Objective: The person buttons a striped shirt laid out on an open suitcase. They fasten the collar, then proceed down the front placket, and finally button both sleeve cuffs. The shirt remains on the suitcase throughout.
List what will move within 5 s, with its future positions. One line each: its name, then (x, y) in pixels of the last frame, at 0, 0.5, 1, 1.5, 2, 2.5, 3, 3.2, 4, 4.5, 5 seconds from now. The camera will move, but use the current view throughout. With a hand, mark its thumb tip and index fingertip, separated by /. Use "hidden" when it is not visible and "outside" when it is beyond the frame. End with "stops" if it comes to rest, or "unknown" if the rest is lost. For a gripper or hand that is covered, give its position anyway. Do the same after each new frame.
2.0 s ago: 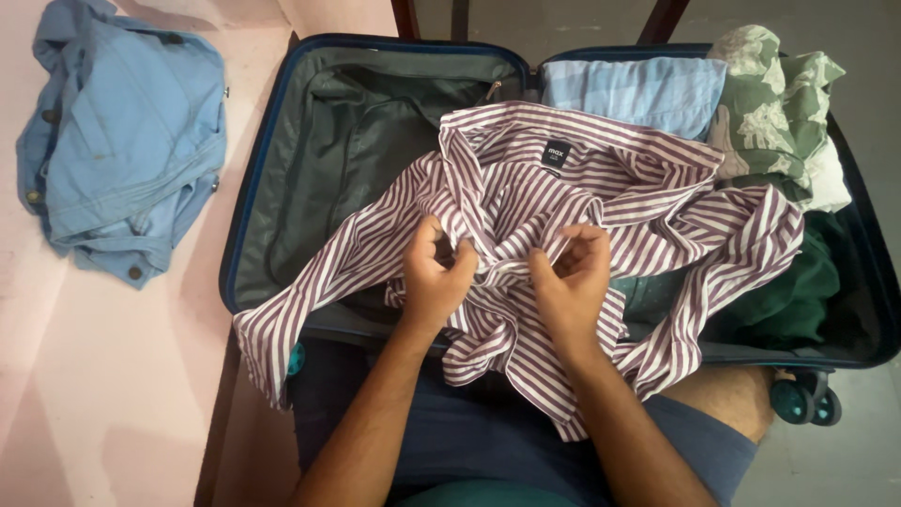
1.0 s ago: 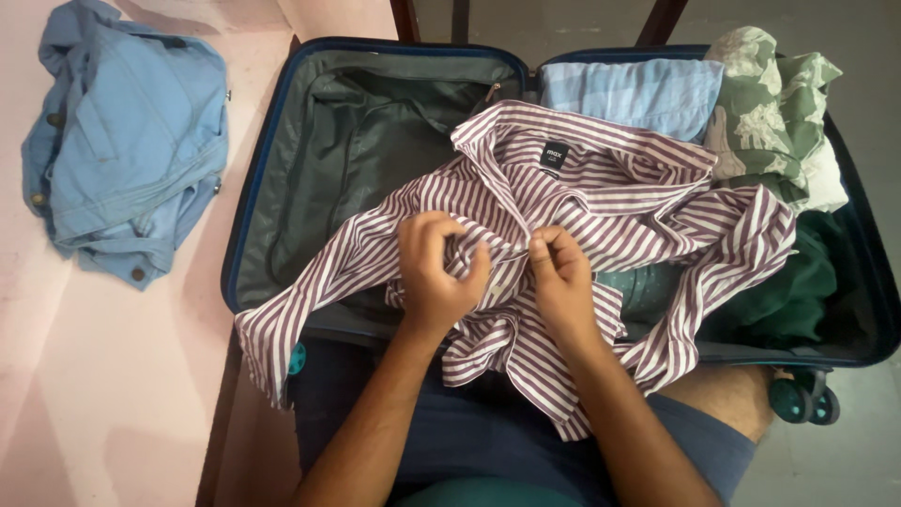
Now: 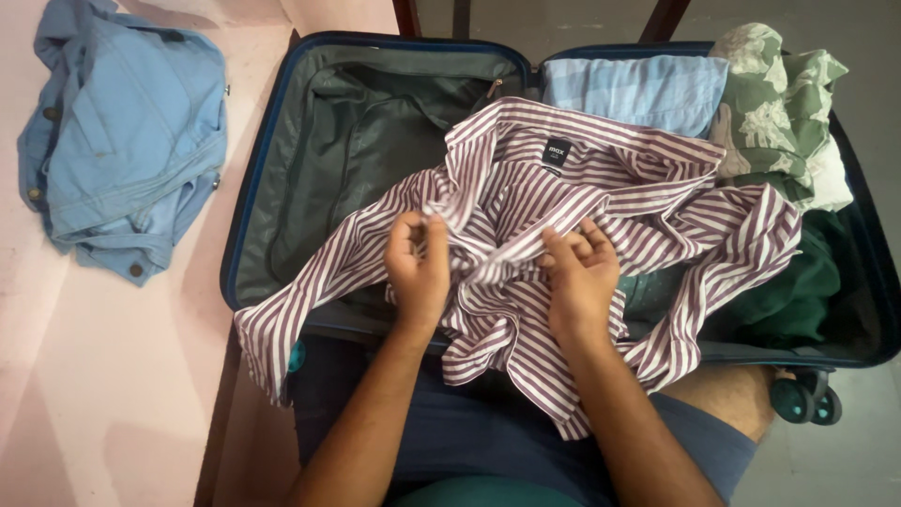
left hand: (438, 220)/(438, 230) (492, 241)/(477, 237) (516, 268)/(498, 259) (504, 246)/(494, 242) (505, 249)/(498, 243) (502, 249)/(495, 241) (501, 247)/(498, 244) (501, 249)/(497, 247) (506, 254)/(502, 249) (492, 257)/(497, 248) (495, 264)/(530, 237)
right hand: (554, 233)/(576, 218) (567, 235)/(573, 231) (523, 254)/(563, 215) (569, 236)/(567, 227) (518, 254)/(518, 250) (522, 250)/(525, 243) (517, 251)/(519, 247) (516, 250)/(520, 247) (523, 251)/(523, 249) (505, 255)/(519, 244) (501, 261)/(512, 247)

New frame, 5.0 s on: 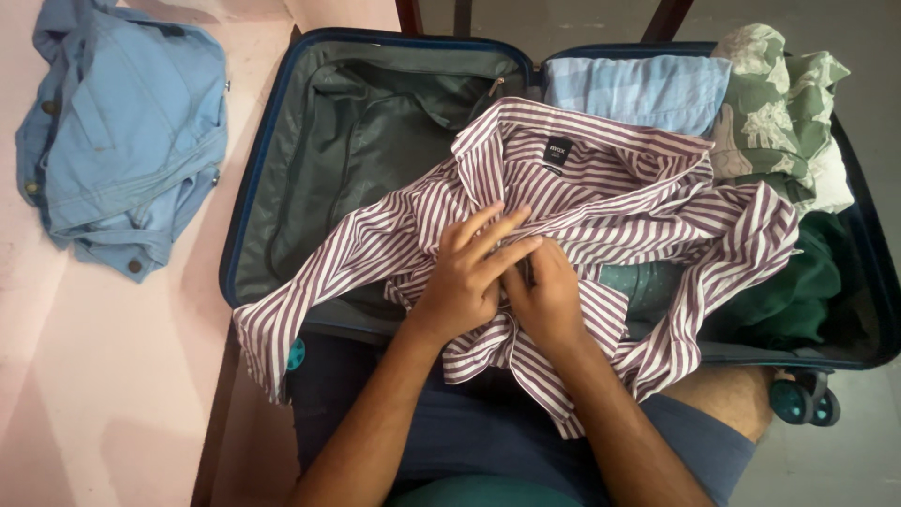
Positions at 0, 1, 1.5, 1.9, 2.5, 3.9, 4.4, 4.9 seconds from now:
left hand: (497, 262)/(534, 235) (510, 269)/(513, 255) (491, 262)/(496, 254) (498, 260)/(500, 254) (503, 257)/(515, 259) (480, 211)/(461, 196) stops
right hand: (504, 259)/(515, 245) (505, 270)/(519, 271) (502, 275)/(513, 274) (505, 269)/(513, 255) (546, 240)/(531, 249) (730, 235)/(733, 246) (731, 227)/(738, 241) (735, 217)/(739, 234)

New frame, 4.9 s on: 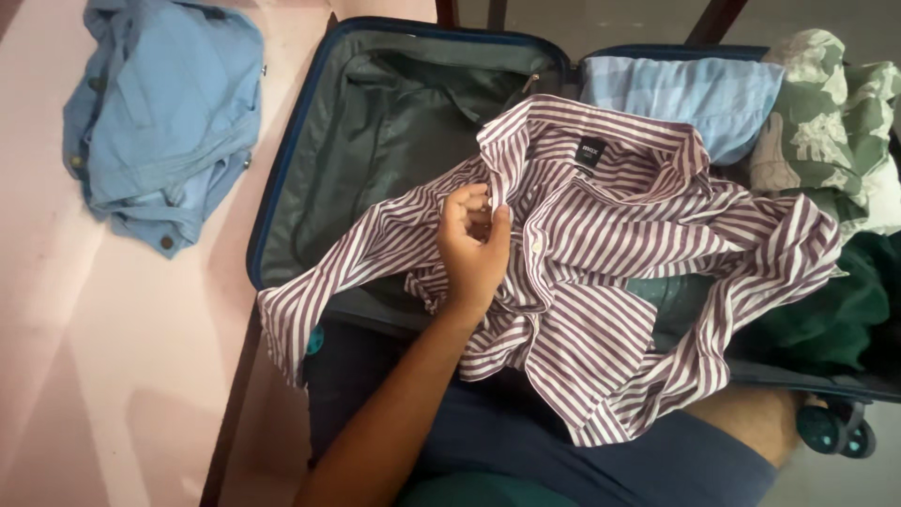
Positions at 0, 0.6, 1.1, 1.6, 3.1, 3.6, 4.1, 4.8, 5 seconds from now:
left hand: (505, 210)/(483, 189) (507, 210)/(497, 202) (508, 212)/(507, 201) (529, 226)/(530, 213) (521, 219)/(517, 207) (551, 238)/(540, 224) (533, 222)/(526, 215) stops
right hand: (767, 227)/(771, 245) (543, 227)/(556, 253) (512, 255)/(541, 221) (552, 223)/(554, 227) (602, 211)/(596, 221) (596, 217)/(593, 221) (567, 220)/(572, 236) (544, 231)/(547, 235) (546, 229)/(545, 236)

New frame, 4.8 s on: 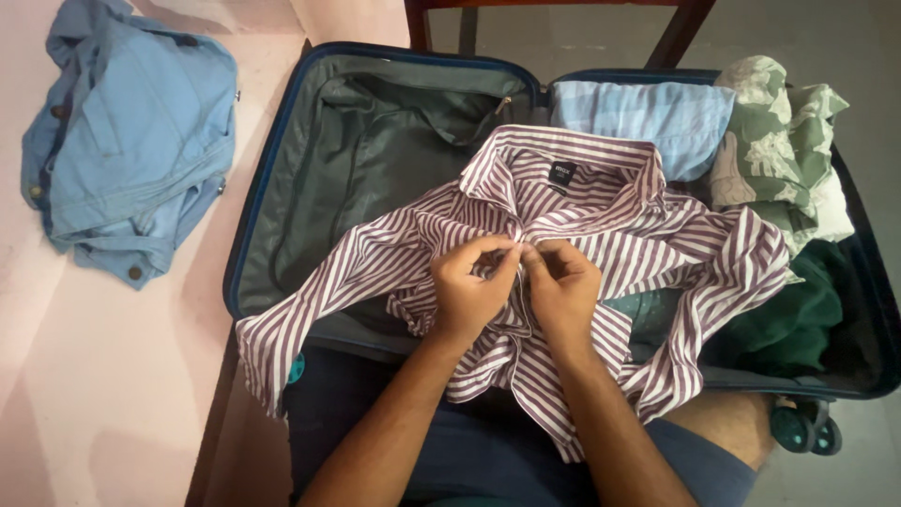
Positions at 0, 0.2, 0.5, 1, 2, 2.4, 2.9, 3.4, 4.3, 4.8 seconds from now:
left hand: (518, 247)/(510, 238) (514, 244)/(507, 233) (518, 243)/(509, 230) (510, 247)/(507, 237) (526, 260)/(553, 237) (528, 267)/(543, 241) (534, 270)/(530, 250) (507, 249)/(525, 228) (517, 250)/(511, 239) (504, 244)/(507, 228)
right hand: (526, 247)/(529, 251) (528, 246)/(528, 252) (531, 244)/(529, 249) (524, 244)/(528, 247) (522, 256)/(528, 251) (550, 257)/(548, 256) (554, 259)/(550, 259) (518, 255)/(525, 247) (527, 255)/(534, 248) (511, 256)/(520, 238)

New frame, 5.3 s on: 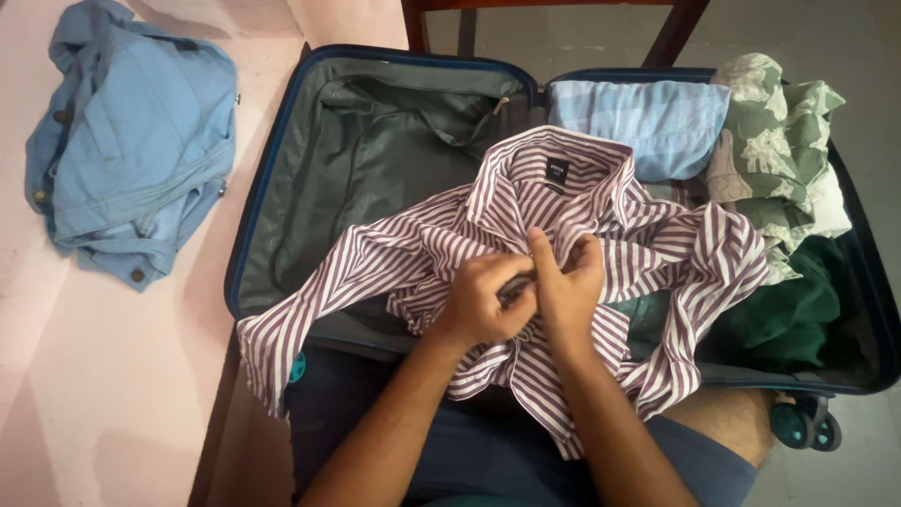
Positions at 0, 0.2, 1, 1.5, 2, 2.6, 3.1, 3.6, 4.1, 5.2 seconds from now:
left hand: (524, 279)/(532, 263) (494, 247)/(513, 229) (494, 240)/(506, 210) (472, 224)/(488, 198) (451, 192)/(459, 196) (510, 225)/(502, 233) (516, 225)/(497, 219) (524, 237)/(508, 225) (520, 223)/(505, 215) (530, 236)/(510, 213)
right hand: (544, 233)/(553, 240) (570, 238)/(570, 239) (613, 242)/(598, 230) (632, 245)/(614, 253) (590, 240)/(595, 229) (517, 251)/(539, 231) (572, 232)/(571, 230) (554, 235)/(548, 243) (548, 239)/(548, 235) (545, 238)/(549, 237)

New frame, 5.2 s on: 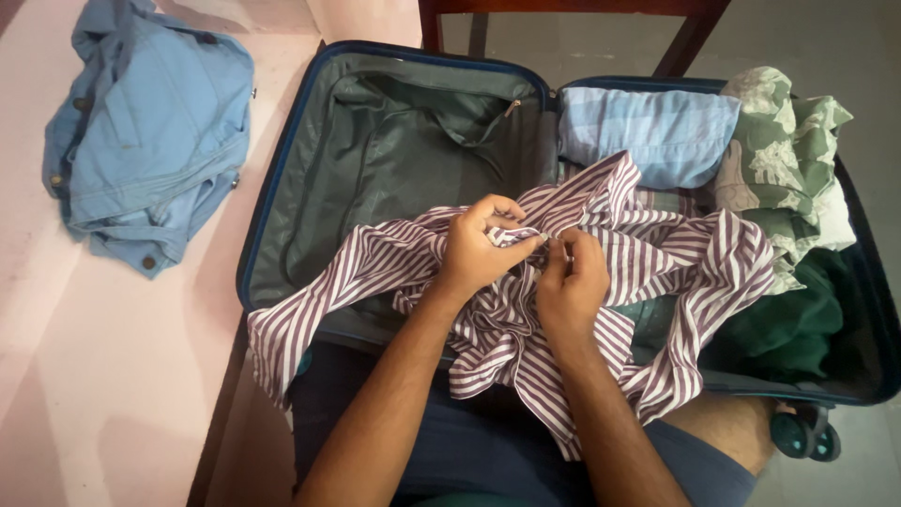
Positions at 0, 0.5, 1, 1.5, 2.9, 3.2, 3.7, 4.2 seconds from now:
left hand: (540, 238)/(521, 214) (535, 235)/(517, 217) (514, 233)/(521, 224) (519, 236)/(517, 221) (512, 239)/(543, 219) (518, 243)/(552, 231) (528, 245)/(530, 231) (532, 251)/(553, 231)
right hand: (555, 241)/(559, 240) (550, 243)/(550, 243) (530, 247)/(545, 244) (535, 250)/(549, 245) (530, 254)/(536, 249) (535, 252)/(540, 244) (544, 250)/(551, 248) (548, 249)/(555, 247)

